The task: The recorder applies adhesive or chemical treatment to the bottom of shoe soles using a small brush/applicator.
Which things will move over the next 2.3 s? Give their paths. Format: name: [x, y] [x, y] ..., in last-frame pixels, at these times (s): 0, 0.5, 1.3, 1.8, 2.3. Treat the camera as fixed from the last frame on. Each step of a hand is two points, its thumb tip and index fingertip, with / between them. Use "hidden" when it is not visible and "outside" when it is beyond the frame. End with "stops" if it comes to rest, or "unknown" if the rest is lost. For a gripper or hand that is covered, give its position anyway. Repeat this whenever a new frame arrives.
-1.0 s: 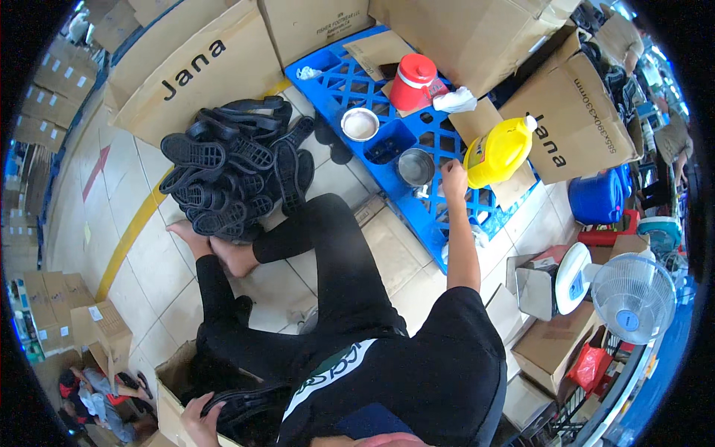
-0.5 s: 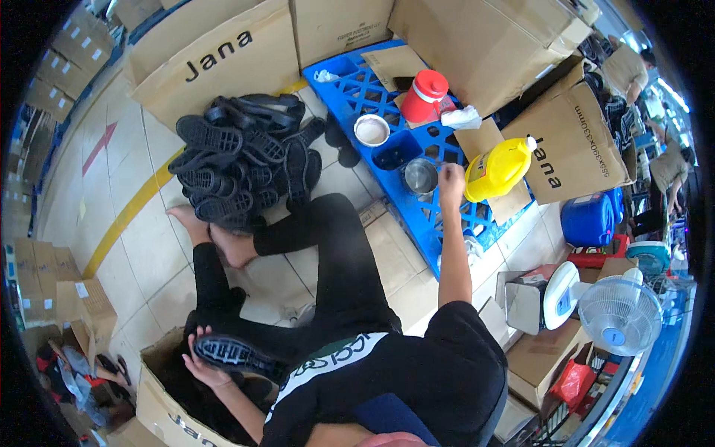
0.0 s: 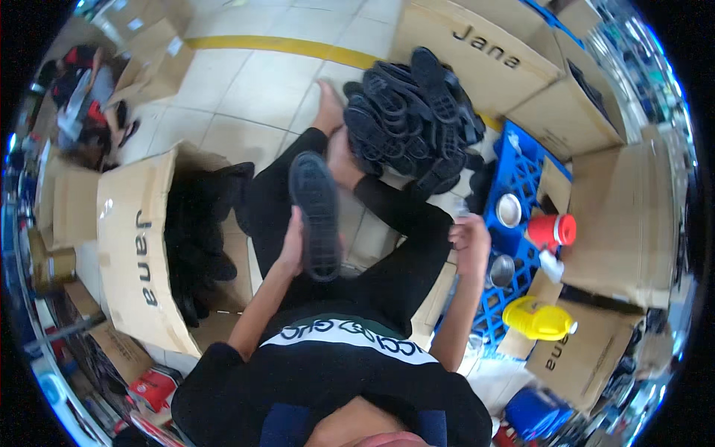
black rubber shoe sole: [316, 216] [344, 204] [318, 182] [336, 191] [322, 179]
small metal applicator with swab: [461, 212] [351, 147] [340, 213] [344, 128] [351, 228]
left hand: [292, 208]/[336, 227] [316, 195]/[364, 212] [288, 175]/[341, 184] [305, 181]/[357, 199] [291, 171]/[343, 180]
right hand: [475, 220]/[465, 220] [369, 147]/[359, 153] [351, 222]/[350, 212] [360, 151]/[354, 136] [365, 237]/[366, 231]

